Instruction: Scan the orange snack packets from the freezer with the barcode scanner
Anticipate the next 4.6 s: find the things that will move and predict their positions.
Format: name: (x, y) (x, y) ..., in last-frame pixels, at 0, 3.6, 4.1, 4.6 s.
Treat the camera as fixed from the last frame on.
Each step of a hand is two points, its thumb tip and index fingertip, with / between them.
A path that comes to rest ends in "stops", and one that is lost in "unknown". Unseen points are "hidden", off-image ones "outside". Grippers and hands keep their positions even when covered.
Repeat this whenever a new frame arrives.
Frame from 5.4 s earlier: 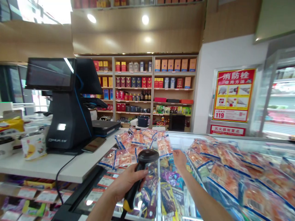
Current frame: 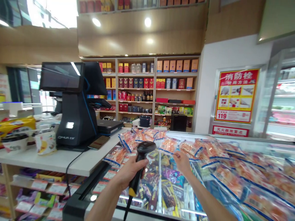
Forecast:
black and yellow barcode scanner: (141, 164) (186, 164) (221, 157) (219, 156)
orange snack packet: hidden (161, 141) (189, 146) (185, 149)
left hand: (149, 159)/(145, 165) (157, 151)/(153, 144) (184, 160)/(183, 153) unknown
right hand: (174, 155)/(173, 157) (184, 152)/(180, 162) (217, 147)/(217, 154) (217, 147)/(217, 153)

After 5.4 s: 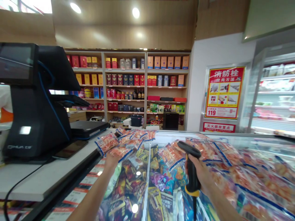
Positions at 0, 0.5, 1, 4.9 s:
black and yellow barcode scanner: (191, 166) (178, 177) (183, 174) (202, 162)
right hand: (189, 156)/(188, 163) (176, 160)/(169, 173) (182, 159)/(177, 172) (200, 152)/(197, 159)

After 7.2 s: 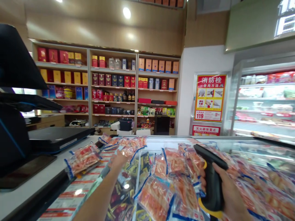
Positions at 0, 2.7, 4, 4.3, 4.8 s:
black and yellow barcode scanner: (212, 178) (205, 177) (176, 202) (172, 207) outside
orange snack packet: (129, 149) (158, 195) (139, 212) stops
orange snack packet with red label: hidden hidden (117, 176) (116, 175) (110, 159)
left hand: (132, 155)/(121, 150) (157, 175)/(148, 166) (104, 174)/(105, 168) (105, 169)/(106, 167) (116, 166)/(120, 167)
right hand: (210, 166)/(205, 168) (201, 163)/(198, 167) (172, 180)/(165, 197) (169, 182)/(164, 202) (156, 192)/outside

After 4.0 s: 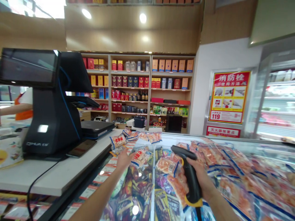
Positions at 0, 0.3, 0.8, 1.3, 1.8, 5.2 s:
black and yellow barcode scanner: (189, 173) (186, 175) (178, 184) (187, 176) (223, 162) (191, 167)
orange snack packet with red label: (141, 158) (140, 157) (138, 143) (144, 144) (170, 151) hidden
left hand: (132, 155)/(132, 151) (133, 152)/(133, 151) (142, 149)/(145, 150) (147, 149)/(150, 149) (169, 154)/(167, 150) (141, 142)/(141, 142)
right hand: (186, 160)/(181, 170) (184, 160)/(180, 172) (175, 163)/(170, 178) (185, 157)/(179, 168) (221, 151)/(217, 155) (190, 156)/(185, 165)

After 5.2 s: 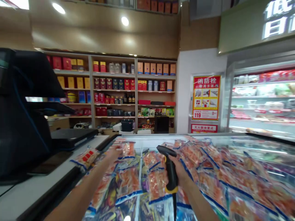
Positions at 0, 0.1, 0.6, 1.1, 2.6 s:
black and yellow barcode scanner: (170, 167) (169, 169) (163, 178) (162, 188) (197, 166)
orange snack packet: (127, 149) (131, 153) (133, 151) (133, 148) (163, 168)
left hand: (124, 148)/(124, 148) (127, 152)/(125, 150) (131, 157)/(128, 147) (131, 151)/(128, 145) (179, 195)/(166, 162)
right hand: (169, 156)/(165, 165) (167, 157)/(163, 167) (162, 159)/(156, 174) (158, 169)/(156, 184) (194, 155)/(191, 161)

